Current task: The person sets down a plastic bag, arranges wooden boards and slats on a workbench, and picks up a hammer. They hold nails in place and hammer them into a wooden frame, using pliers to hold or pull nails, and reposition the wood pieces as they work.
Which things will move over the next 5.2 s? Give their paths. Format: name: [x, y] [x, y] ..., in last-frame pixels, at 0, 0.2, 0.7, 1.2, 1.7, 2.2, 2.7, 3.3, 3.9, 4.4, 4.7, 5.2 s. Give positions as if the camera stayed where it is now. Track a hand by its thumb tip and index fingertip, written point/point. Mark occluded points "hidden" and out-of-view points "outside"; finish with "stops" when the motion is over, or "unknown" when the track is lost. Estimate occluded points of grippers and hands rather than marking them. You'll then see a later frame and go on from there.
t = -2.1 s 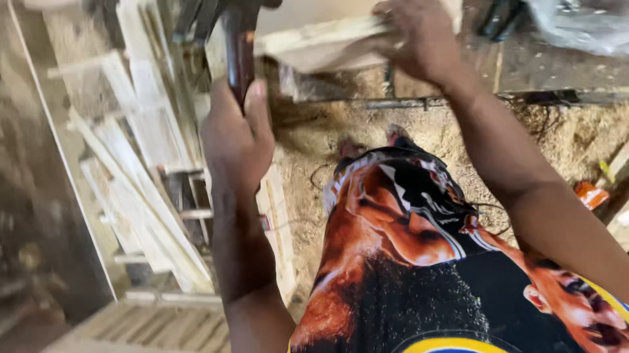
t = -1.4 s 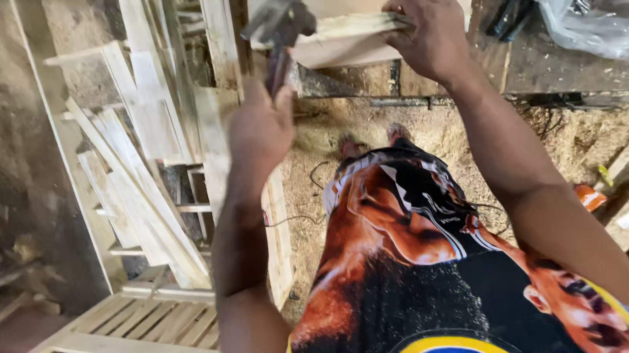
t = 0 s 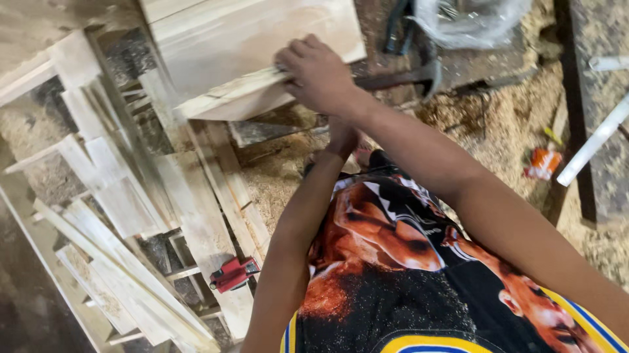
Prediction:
small square wooden board: [241, 96] [247, 94] [238, 69] [265, 94] [271, 92] [265, 94] stops
pliers with dark teal handles: [398, 25] [398, 25] [398, 25] hidden hidden hidden [375, 31] [289, 199] [243, 189] [243, 173] stops
left hand: [367, 111]/[363, 96] [319, 148]/[314, 144] [218, 130]/[234, 128] [206, 69]/[193, 90] [243, 97]/[199, 70] [265, 153]/[237, 147] [267, 170]/[255, 164] [264, 219]/[261, 200] [227, 200]/[231, 198] [221, 186]/[231, 181] [222, 182]/[231, 181] [225, 183]/[223, 178]
right hand: [287, 88]/[281, 61] [291, 87]/[289, 58] [276, 85]/[286, 70] [282, 146]/[274, 139] [314, 156]/[309, 162] unknown

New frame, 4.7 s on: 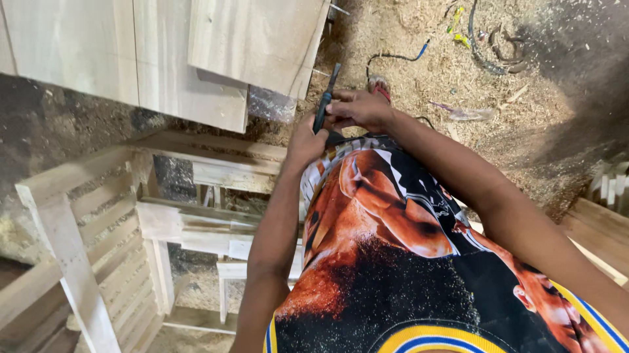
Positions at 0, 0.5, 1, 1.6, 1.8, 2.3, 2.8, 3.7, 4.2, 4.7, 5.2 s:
pliers with dark teal handles: [325, 99] [322, 100] [324, 99] [328, 98] [329, 96] [329, 94] [328, 94] [341, 46] [348, 35] stops
left hand: [324, 131]/[328, 123] [326, 127]/[320, 130] [329, 126]/[322, 123] [326, 131]/[316, 117] [329, 128]/[312, 110] [327, 129]/[323, 127] [322, 123]/[317, 126] [342, 76]/[335, 75] [347, 67]/[339, 55] stops
right hand: [330, 109]/[324, 105] [329, 110]/[322, 99] [331, 106]/[323, 97] [326, 103]/[328, 104] [324, 103]/[327, 102] [310, 113]/[313, 123] [305, 110]/[307, 118] [339, 63]/[330, 57] [345, 57]/[337, 51] stops

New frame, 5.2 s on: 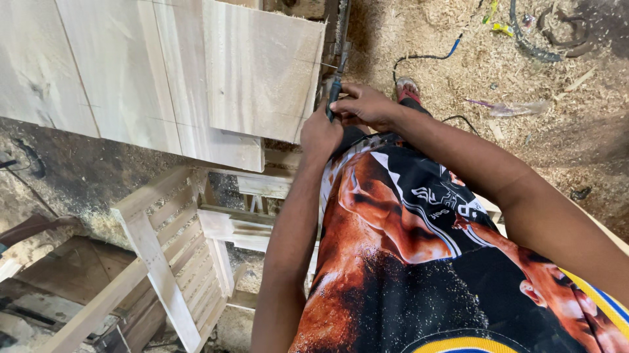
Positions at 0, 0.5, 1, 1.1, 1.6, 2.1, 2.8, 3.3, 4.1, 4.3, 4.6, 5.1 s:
small square wooden board: [263, 74] [263, 74] [263, 74] [263, 74] [263, 74] [263, 74] [263, 74] [263, 74] [263, 74] [263, 74] [276, 70] [230, 46]
pliers with dark teal handles: [336, 85] [337, 85] [338, 85] [337, 84] [338, 81] [341, 81] [399, 24] outside outside stops
left hand: [337, 117]/[330, 99] [338, 119]/[329, 97] [340, 119]/[322, 107] [340, 117]/[319, 113] [339, 125]/[332, 124] [341, 119]/[330, 117] [403, 76]/[395, 74] outside [301, 116]/[294, 143] [293, 117]/[300, 130] [300, 110]/[306, 135] [246, 104]/[264, 104]
right hand: [333, 107]/[329, 100] [332, 105]/[330, 98] [334, 103]/[333, 97] [334, 103]/[335, 99] [314, 106]/[315, 115] [322, 104]/[327, 111] [384, 64]/[383, 49] outside outside [348, 10]/[354, 19] [338, 8]/[343, 19] outside

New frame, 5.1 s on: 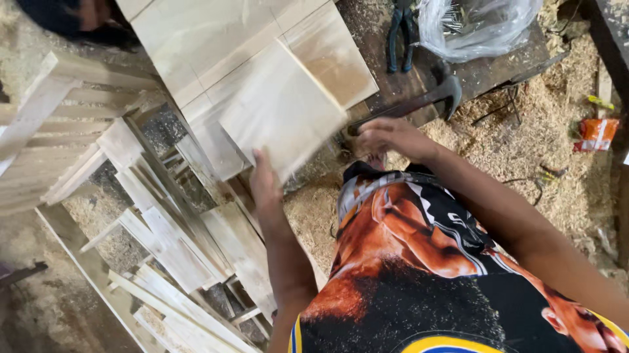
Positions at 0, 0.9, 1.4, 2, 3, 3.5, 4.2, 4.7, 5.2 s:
small square wooden board: [283, 110] [238, 33] hidden hidden hidden [243, 30] [243, 30] hidden hidden
long wide wooden board: [319, 69] [319, 69] [296, 111] [302, 126] [248, 145] [302, 125] [332, 111] stops
left hand: [254, 149]/[262, 152] [198, 5]/[187, 9] [228, 160]/[235, 169] [264, 198]/[276, 191] [238, 196]/[193, 196] [273, 149]/[254, 140] [313, 137]/[289, 120] [394, 135]/[389, 135] [422, 133]/[401, 111]
right hand: [369, 134]/[363, 133] [410, 130]/[408, 109] [421, 122]/[420, 105] [338, 147]/[329, 139] [266, 128]/[259, 118] [396, 74]/[398, 57] [451, 19]/[444, 16] [467, 14]/[469, 13] [516, 22]/[512, 8]

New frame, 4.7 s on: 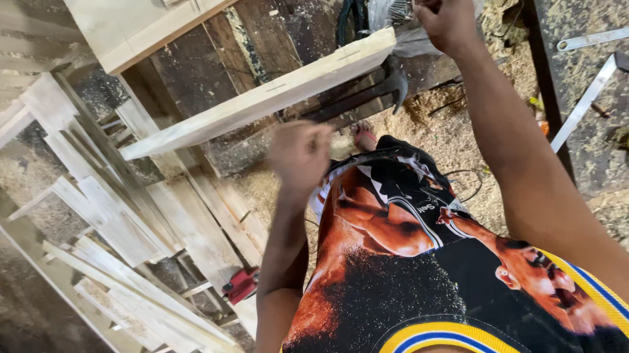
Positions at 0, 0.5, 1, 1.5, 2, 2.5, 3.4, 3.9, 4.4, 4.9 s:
claw hammer with dark handle: [356, 100] [359, 98] [322, 154] [304, 173] [294, 170] [292, 171] [210, 130] [190, 143] [149, 146] [177, 130]
left hand: [326, 129]/[321, 130] [365, 126]/[348, 101] [326, 167]/[314, 165] [311, 185]/[300, 188] [305, 179]/[294, 188] [304, 179]/[293, 188] [233, 149]/[215, 148] [222, 171]/[203, 157] [209, 163]/[192, 158] [206, 155]/[183, 147]
right hand: [414, 10]/[417, 9] [450, 28]/[449, 13] [294, 59]/[293, 53] [283, 72]/[281, 71] [281, 73]/[281, 74] [277, 74]/[279, 75] [282, 77]/[281, 79] [286, 73]/[284, 78] [279, 75]/[277, 73] [281, 76]/[274, 59]

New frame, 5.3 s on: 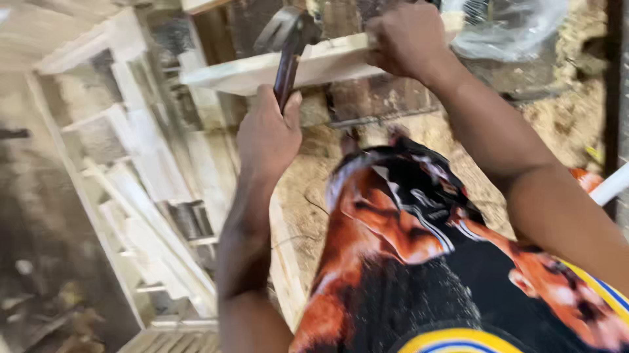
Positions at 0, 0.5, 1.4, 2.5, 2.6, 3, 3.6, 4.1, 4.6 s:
claw hammer with dark handle: [288, 64] [285, 69] [273, 74] [306, 14] outside [283, 10] outside outside outside
pliers with dark teal handles: [422, 0] [422, 0] [422, 0] hidden hidden hidden hidden hidden [415, 11]
long wide wooden board: [324, 59] [315, 60] [306, 64] [327, 63] [298, 61] [272, 62] [310, 54] [320, 34] [320, 34]
small metal nail: [330, 42] [313, 45] [313, 45] hidden hidden hidden hidden hidden hidden
left hand: [303, 99]/[282, 101] [298, 99]/[282, 106] [270, 82]/[255, 75] [241, 22]/outside outside outside outside outside outside
right hand: [368, 67]/[387, 53] [354, 55]/[365, 38] [345, 61]/[358, 46] [372, 38]/[360, 33] [393, 31]/[381, 20] [361, 47]/[352, 34] [358, 52]/[352, 38] [346, 44]/[316, 16] outside

